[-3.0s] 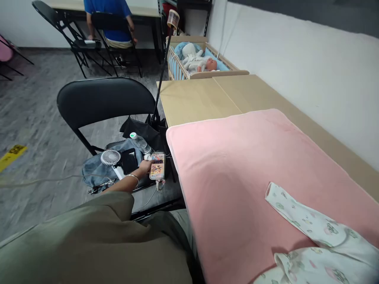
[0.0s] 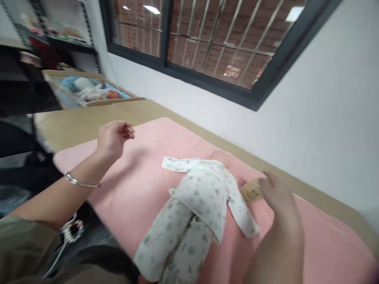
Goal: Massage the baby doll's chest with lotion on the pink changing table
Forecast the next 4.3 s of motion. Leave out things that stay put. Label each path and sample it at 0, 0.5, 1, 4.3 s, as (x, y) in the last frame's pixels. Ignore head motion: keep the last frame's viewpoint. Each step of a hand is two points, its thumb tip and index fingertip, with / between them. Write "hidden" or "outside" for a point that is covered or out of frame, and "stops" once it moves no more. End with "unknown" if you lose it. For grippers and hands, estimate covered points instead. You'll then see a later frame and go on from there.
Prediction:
left hand: (124, 124)/(127, 126) (252, 153)/(259, 167) (254, 158)/(264, 171) (202, 141)/(232, 147)
right hand: (263, 176)/(262, 171) (276, 182)/(266, 168) (269, 177)/(266, 172) (173, 185)/(190, 162)

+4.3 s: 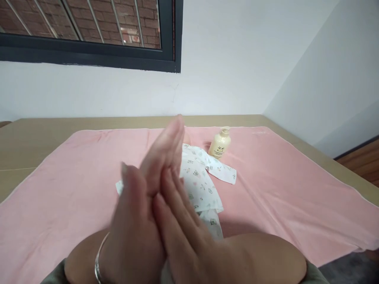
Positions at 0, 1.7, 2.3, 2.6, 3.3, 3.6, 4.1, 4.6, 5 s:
right hand: (138, 247)/(139, 192) (188, 170)/(180, 148) (177, 157)/(176, 146) (178, 169)/(178, 154) (180, 168)/(186, 152) (177, 169)/(168, 161) (176, 171)/(172, 156) (181, 155)/(186, 145) (185, 159)/(186, 153)

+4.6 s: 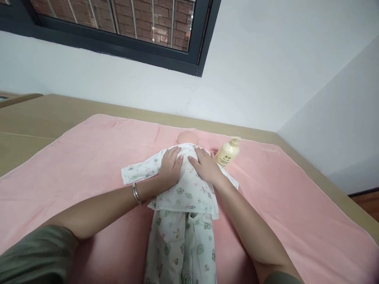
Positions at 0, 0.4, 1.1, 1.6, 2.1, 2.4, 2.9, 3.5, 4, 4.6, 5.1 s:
left hand: (179, 154)/(182, 149) (185, 158)/(183, 148) (186, 156)/(181, 149) (185, 163)/(184, 153) (184, 160)/(182, 152) (183, 158)/(181, 151) (185, 164)/(183, 153) (183, 158)/(183, 149) (186, 164)/(186, 154) (186, 166)/(185, 154) (185, 163)/(183, 153)
right hand: (188, 156)/(193, 148) (191, 161)/(193, 155) (190, 158)/(195, 151) (191, 155)/(196, 150) (191, 157)/(194, 152) (190, 159)/(194, 151) (191, 156)/(193, 148) (189, 161)/(193, 151) (192, 159)/(193, 151) (192, 157)/(193, 152) (192, 158)/(191, 153)

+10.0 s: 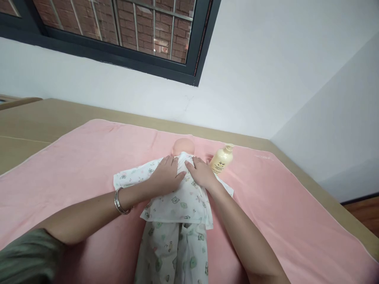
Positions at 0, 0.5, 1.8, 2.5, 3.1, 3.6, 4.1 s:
left hand: (183, 170)/(179, 164) (180, 162)/(177, 160) (178, 162)/(182, 155) (172, 159)/(175, 152) (181, 175)/(187, 164) (210, 136)/(218, 140) (211, 136)/(217, 142)
right hand: (186, 161)/(188, 161) (183, 167)/(186, 166) (187, 164)/(188, 151) (180, 167)/(178, 157) (208, 153)/(204, 139) (234, 152)/(227, 142) (225, 150)/(222, 149)

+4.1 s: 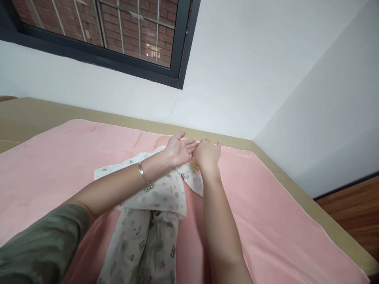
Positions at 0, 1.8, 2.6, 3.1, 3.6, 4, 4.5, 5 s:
right hand: (201, 147)/(200, 146) (56, 273)/(31, 246) (100, 199)/(92, 170) (120, 190)/(112, 172) (158, 162)/(151, 156) (155, 168)/(157, 156) (151, 173)/(151, 158) (161, 161)/(170, 152)

